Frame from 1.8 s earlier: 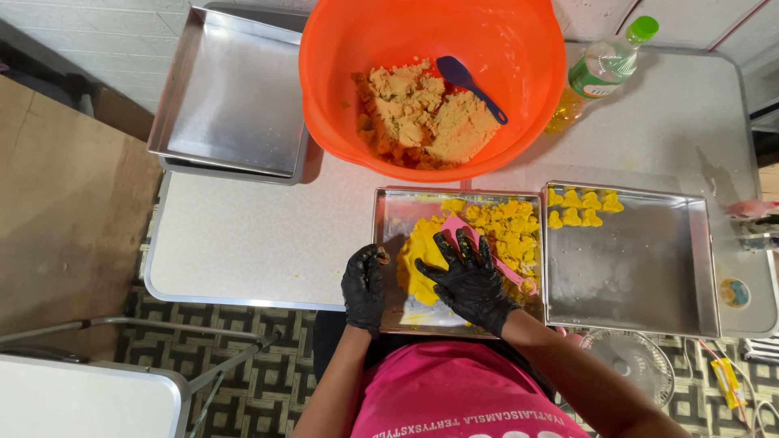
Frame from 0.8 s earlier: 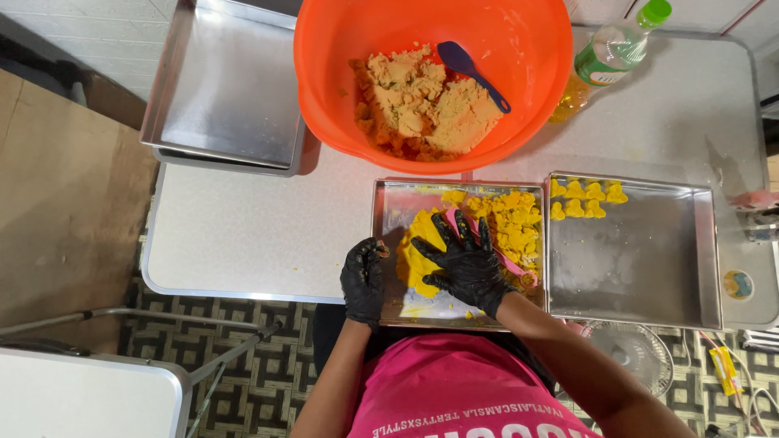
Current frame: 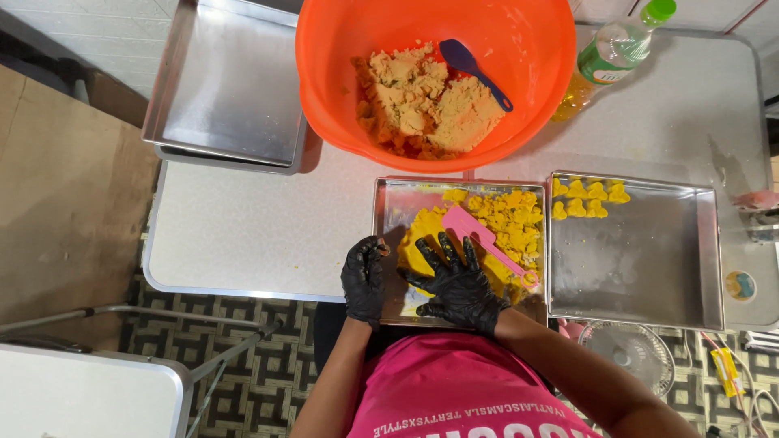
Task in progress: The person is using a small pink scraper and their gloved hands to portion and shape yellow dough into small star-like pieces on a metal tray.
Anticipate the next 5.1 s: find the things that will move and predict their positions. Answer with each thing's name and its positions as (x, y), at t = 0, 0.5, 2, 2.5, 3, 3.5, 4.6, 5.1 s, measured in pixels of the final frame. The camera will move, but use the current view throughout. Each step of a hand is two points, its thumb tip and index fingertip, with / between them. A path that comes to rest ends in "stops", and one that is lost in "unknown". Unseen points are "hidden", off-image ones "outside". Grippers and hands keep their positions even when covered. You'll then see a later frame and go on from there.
small metal cookie cutter: (382, 248) (386, 248) hidden hidden hidden hidden (429, 273) (429, 273)
left hand: (379, 257)/(373, 239) (378, 258)/(373, 240) (425, 266)/(423, 258) (415, 277)/(414, 259) (412, 277)/(407, 259) (416, 276)/(409, 263) (411, 290)/(416, 263) (423, 275)/(411, 254)
right hand: (412, 307)/(402, 269) (408, 287)/(401, 247) (465, 270)/(465, 234) (440, 275)/(433, 255) (432, 277)/(430, 257) (431, 276)/(429, 257) (490, 258)/(490, 228) (461, 277)/(472, 271)

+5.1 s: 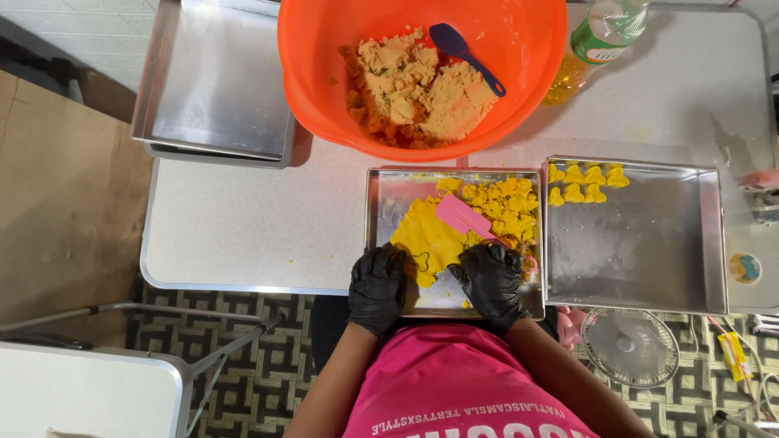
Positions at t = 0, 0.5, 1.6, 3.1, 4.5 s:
left hand: (414, 264)/(402, 244) (402, 279)/(407, 252) (423, 289)/(419, 273) (420, 293)/(414, 274) (397, 284)/(404, 252)
right hand: (455, 265)/(466, 259) (444, 257)/(446, 253) (428, 275)/(412, 249) (427, 266)/(425, 242) (423, 268)/(421, 254)

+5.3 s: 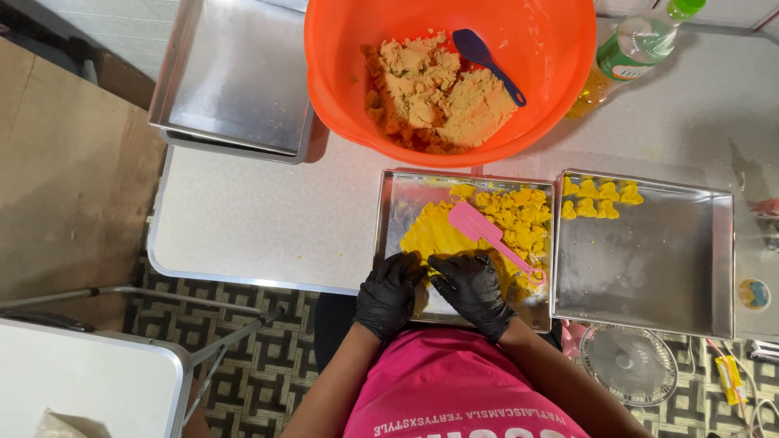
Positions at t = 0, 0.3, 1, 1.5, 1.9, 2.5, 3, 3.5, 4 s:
right hand: (432, 276)/(429, 263) (429, 265)/(434, 260) (431, 287)/(418, 256) (432, 289)/(421, 258) (434, 285)/(425, 253) (431, 292)/(422, 256) (426, 292)/(416, 259) (440, 277)/(435, 248) (444, 276)/(436, 264)

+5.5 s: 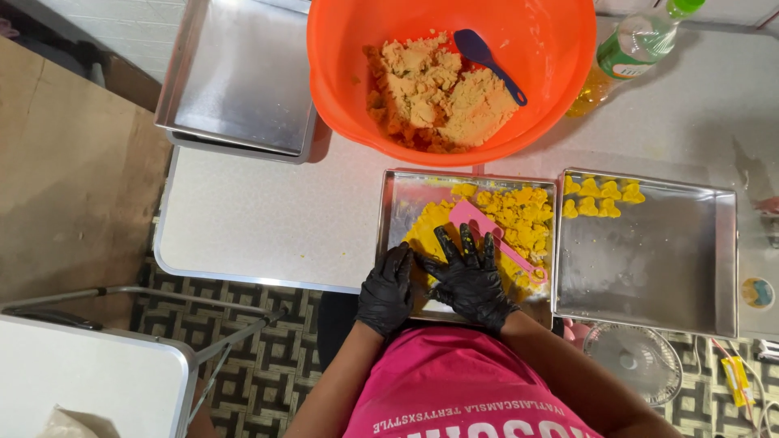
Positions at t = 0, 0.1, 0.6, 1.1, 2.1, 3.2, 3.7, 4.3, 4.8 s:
pink plastic scraper: (492, 234) (492, 234) (492, 234) (492, 234) (492, 234) (492, 234) (492, 234) (490, 239) (467, 263)
right hand: (425, 286)/(416, 254) (424, 289)/(417, 255) (423, 296)/(418, 257) (420, 297)/(413, 258) (426, 292)/(421, 251) (430, 306)/(419, 269) (435, 303)/(424, 266) (501, 251)/(500, 222) (475, 278)/(479, 256)

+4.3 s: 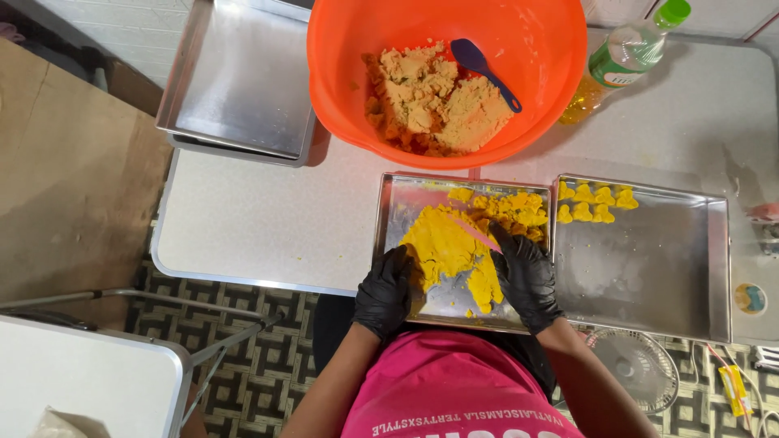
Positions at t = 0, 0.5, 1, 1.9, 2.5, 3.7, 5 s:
pink plastic scraper: (483, 238) (460, 263) (456, 259) (455, 258) (454, 257) (452, 258) (437, 261)
right hand: (495, 252)/(494, 224) (470, 279)/(473, 257) (464, 275)/(462, 247) (460, 271)/(459, 245) (466, 276)/(465, 254) (454, 269)/(455, 245) (443, 279)/(438, 248)

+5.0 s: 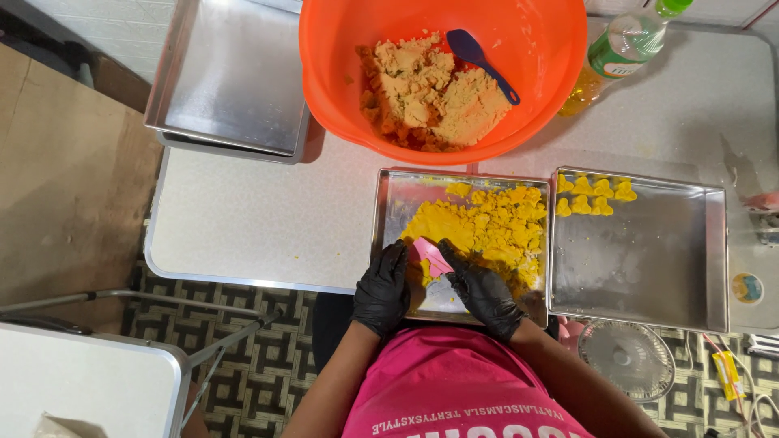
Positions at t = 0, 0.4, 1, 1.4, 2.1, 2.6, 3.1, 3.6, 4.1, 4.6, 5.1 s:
pink plastic scraper: (436, 259) (437, 260) (437, 260) (438, 260) (435, 260) (445, 268) (458, 278) (450, 287) (449, 286) (446, 284) (440, 286)
left hand: (405, 274)/(410, 246) (407, 268)/(412, 240) (411, 269)/(412, 246) (411, 265)/(410, 242) (410, 272)/(412, 244) (398, 281)/(397, 244) (428, 287)/(410, 244) (432, 287)/(417, 253) stops
right hand: (442, 277)/(437, 245) (439, 273)/(435, 244) (444, 276)/(440, 247) (443, 274)/(439, 247) (439, 282)/(434, 250) (447, 293)/(418, 278) (474, 292)/(460, 264) (459, 300)/(456, 272) (459, 301)/(460, 278) (457, 299)/(455, 274) (451, 301)/(442, 273)

